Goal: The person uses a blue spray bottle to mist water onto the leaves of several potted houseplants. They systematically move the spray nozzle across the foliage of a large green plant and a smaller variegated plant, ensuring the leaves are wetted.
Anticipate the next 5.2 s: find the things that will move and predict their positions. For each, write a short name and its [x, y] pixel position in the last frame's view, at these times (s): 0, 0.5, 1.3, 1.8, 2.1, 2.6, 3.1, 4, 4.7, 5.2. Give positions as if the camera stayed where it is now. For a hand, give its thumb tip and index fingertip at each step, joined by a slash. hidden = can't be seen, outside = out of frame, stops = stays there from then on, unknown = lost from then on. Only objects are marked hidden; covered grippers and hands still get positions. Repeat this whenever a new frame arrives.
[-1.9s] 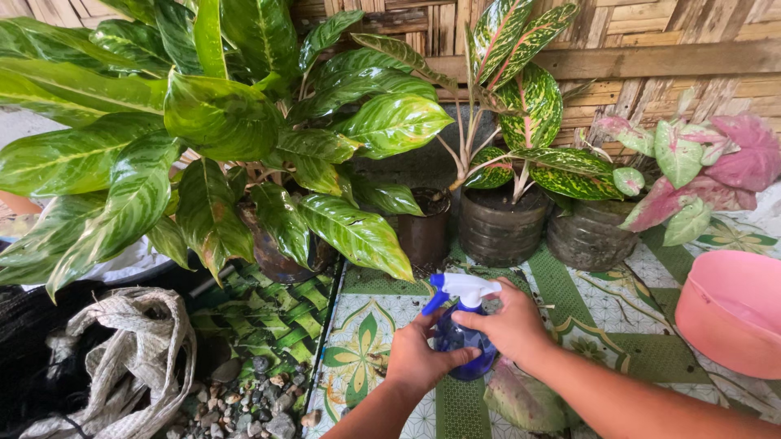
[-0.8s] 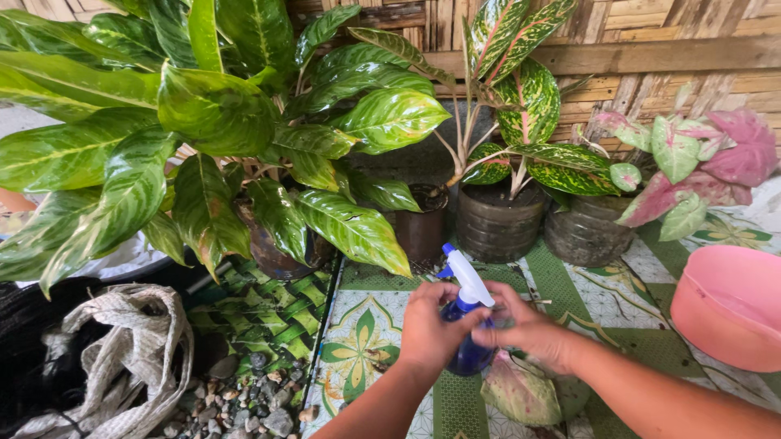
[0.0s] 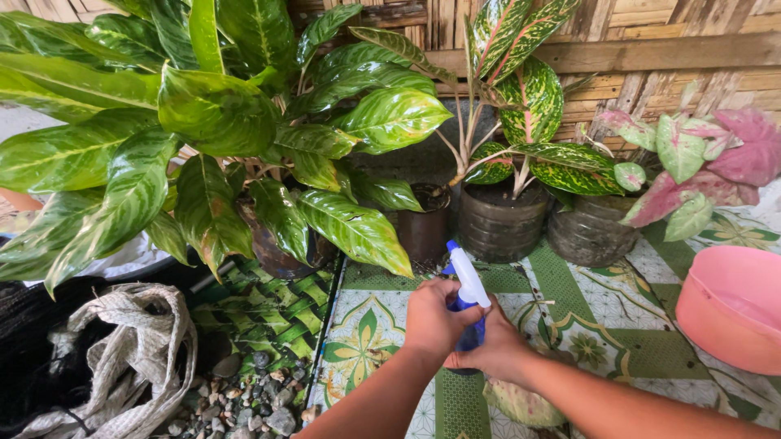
blue spray bottle with white trigger head: [467, 317] [463, 321] [468, 319] [468, 319] [467, 314] [530, 293] [589, 264] [576, 239] [550, 241] [546, 232]
left hand: [482, 313]/[465, 294] [477, 319]/[477, 306] [474, 344]/[450, 293] [485, 355]/[454, 300] [490, 352]/[451, 300] [552, 349]/[502, 283] [569, 305]/[578, 282] [562, 260]/[575, 270] [513, 251]/[557, 263] [502, 240]/[557, 257]
right hand: [445, 360]/[472, 292] [453, 359]/[463, 299] [476, 316]/[463, 290] [456, 311]/[458, 293] [453, 307]/[467, 271] [503, 257]/[500, 229] [596, 178]/[555, 170] [622, 160]/[575, 177] [588, 176]/[557, 180] [567, 161]/[549, 160]

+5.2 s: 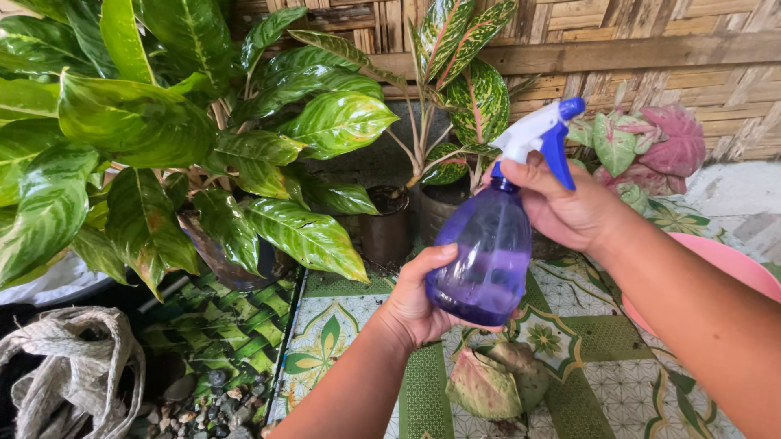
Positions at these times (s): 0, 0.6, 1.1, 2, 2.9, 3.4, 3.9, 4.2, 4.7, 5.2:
blue spray bottle with white trigger head: [491, 232] [506, 224] [499, 198] [519, 204] [495, 193] [481, 176] [484, 181] [486, 191] [496, 196] [515, 211]
left hand: [448, 242]/[504, 256] [428, 233]/[548, 262] [417, 216]/[537, 230] [417, 223]/[545, 264] [401, 213]/[522, 240] [385, 205]/[521, 221] [395, 206]/[516, 213] [398, 211]/[518, 236] [402, 215]/[521, 234] [416, 231]/[545, 265]
right hand: [505, 162]/[491, 162] [559, 144]/[465, 120] [547, 134]/[478, 128] [613, 105]/[530, 122] [541, 109]/[497, 94] [600, 152]/[488, 77] [526, 82]/[491, 57] [524, 109]/[496, 66] [541, 116]/[506, 75] [589, 123]/[516, 90]

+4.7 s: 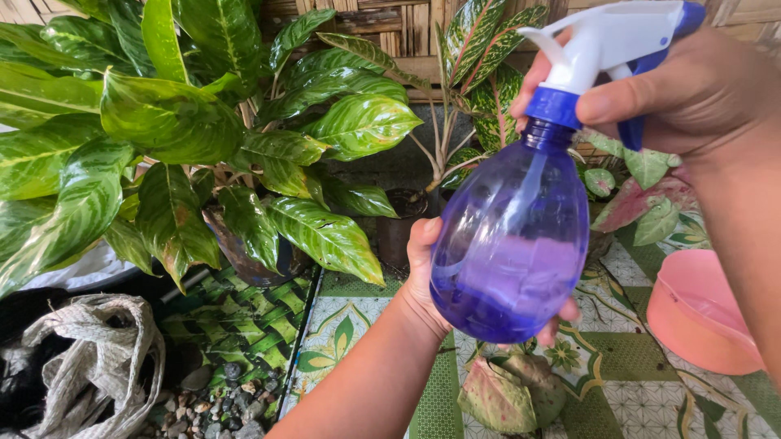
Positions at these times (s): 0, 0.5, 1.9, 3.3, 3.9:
blue spray bottle with white trigger head: [525, 205] [544, 221] [523, 198] [538, 164] [540, 161]
left hand: [426, 219]/[547, 244] [439, 236]/[571, 277] [424, 219]/[551, 238] [492, 209]/[526, 196] [507, 212]/[526, 187]
right hand: [578, 125]/[542, 82] [631, 135]/[553, 98] [591, 107]/[518, 32] [594, 79]/[566, 67] [579, 80]/[553, 81]

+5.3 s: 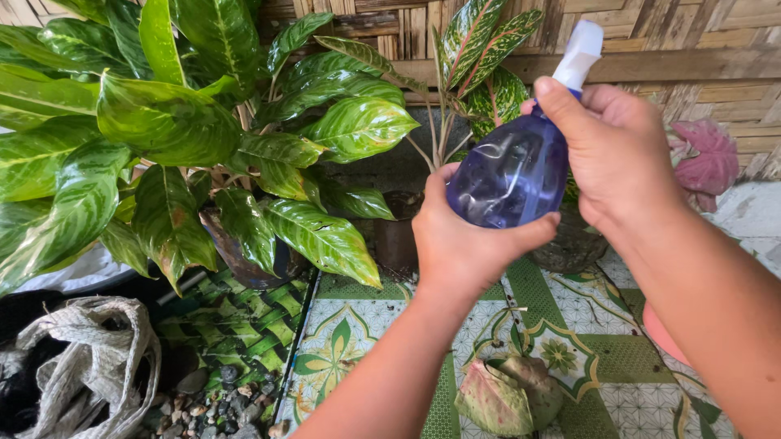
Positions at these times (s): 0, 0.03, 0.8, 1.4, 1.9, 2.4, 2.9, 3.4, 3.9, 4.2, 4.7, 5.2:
blue spray bottle with white trigger head: [522, 154] [522, 154] [550, 156] [555, 149] [539, 183] [530, 231] [522, 223] [537, 228] [543, 273] [563, 285] stops
left hand: [552, 218]/[465, 170] [552, 218]/[467, 170] [572, 232]/[456, 159] [551, 218]/[536, 180] [487, 180]/[530, 189] [480, 203]/[567, 261] [471, 201]/[558, 257] [477, 196]/[563, 250] [490, 257]/[538, 298] [504, 263]/[528, 310] [512, 262]/[529, 308] [514, 264]/[530, 315]
right hand: [548, 87]/[541, 103] [548, 86]/[547, 101] [571, 72]/[579, 71] [571, 66]/[559, 79] [525, 119]/[523, 115] [529, 163]/[501, 131] [526, 145]/[517, 170] [548, 177]/[518, 110] [552, 202]/[545, 198] [564, 215]/[566, 211] [568, 218]/[572, 211] [570, 221]/[574, 216]

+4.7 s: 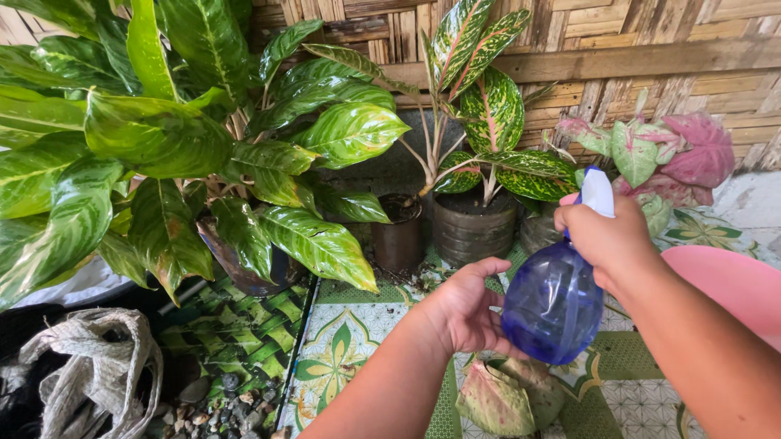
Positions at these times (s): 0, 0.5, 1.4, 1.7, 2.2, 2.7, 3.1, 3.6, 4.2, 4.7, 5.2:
blue spray bottle with white trigger head: [559, 284] [561, 286] [567, 283] [571, 289] [577, 292] [584, 287] stops
left hand: [507, 261]/[526, 306] [508, 263]/[527, 314] [498, 260]/[520, 305] [495, 258]/[514, 300] [493, 256]/[515, 299] [491, 255]/[514, 298] [473, 243]/[494, 275] [460, 237]/[484, 264] stops
right hand: [561, 215]/[565, 209] [563, 218]/[567, 213] [567, 217]/[574, 208] [574, 218]/[575, 218] [579, 221]/[582, 219] [582, 215]/[581, 214] [583, 217]/[582, 216] [591, 216]/[593, 212] [589, 219]/[591, 216] [582, 222]/[584, 218] [577, 220]/[577, 212]

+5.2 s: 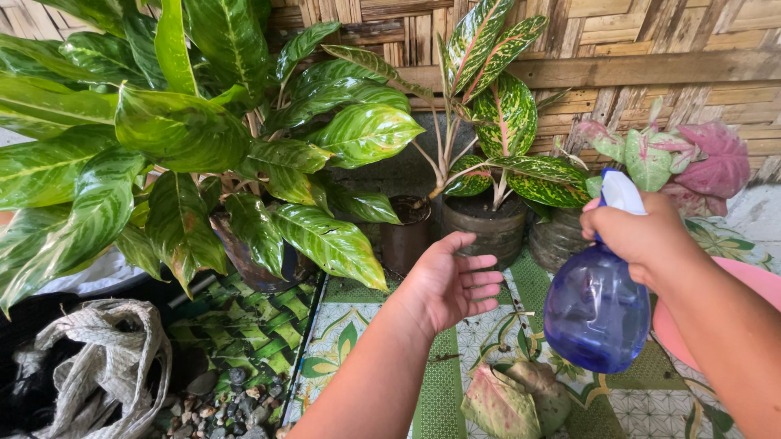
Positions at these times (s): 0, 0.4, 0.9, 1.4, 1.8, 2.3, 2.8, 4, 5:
blue spray bottle with white trigger head: [599, 288] [586, 294] [573, 304] [569, 312] [565, 312] [570, 317] [571, 318] [573, 321] [562, 322]
right hand: [588, 223]/[588, 215] [567, 226]/[567, 223] [547, 232]/[546, 225] [537, 243]/[529, 233] [532, 250]/[523, 236] [539, 242]/[533, 237] [538, 249]/[532, 240] [532, 254]/[531, 247] [525, 258]/[516, 245]

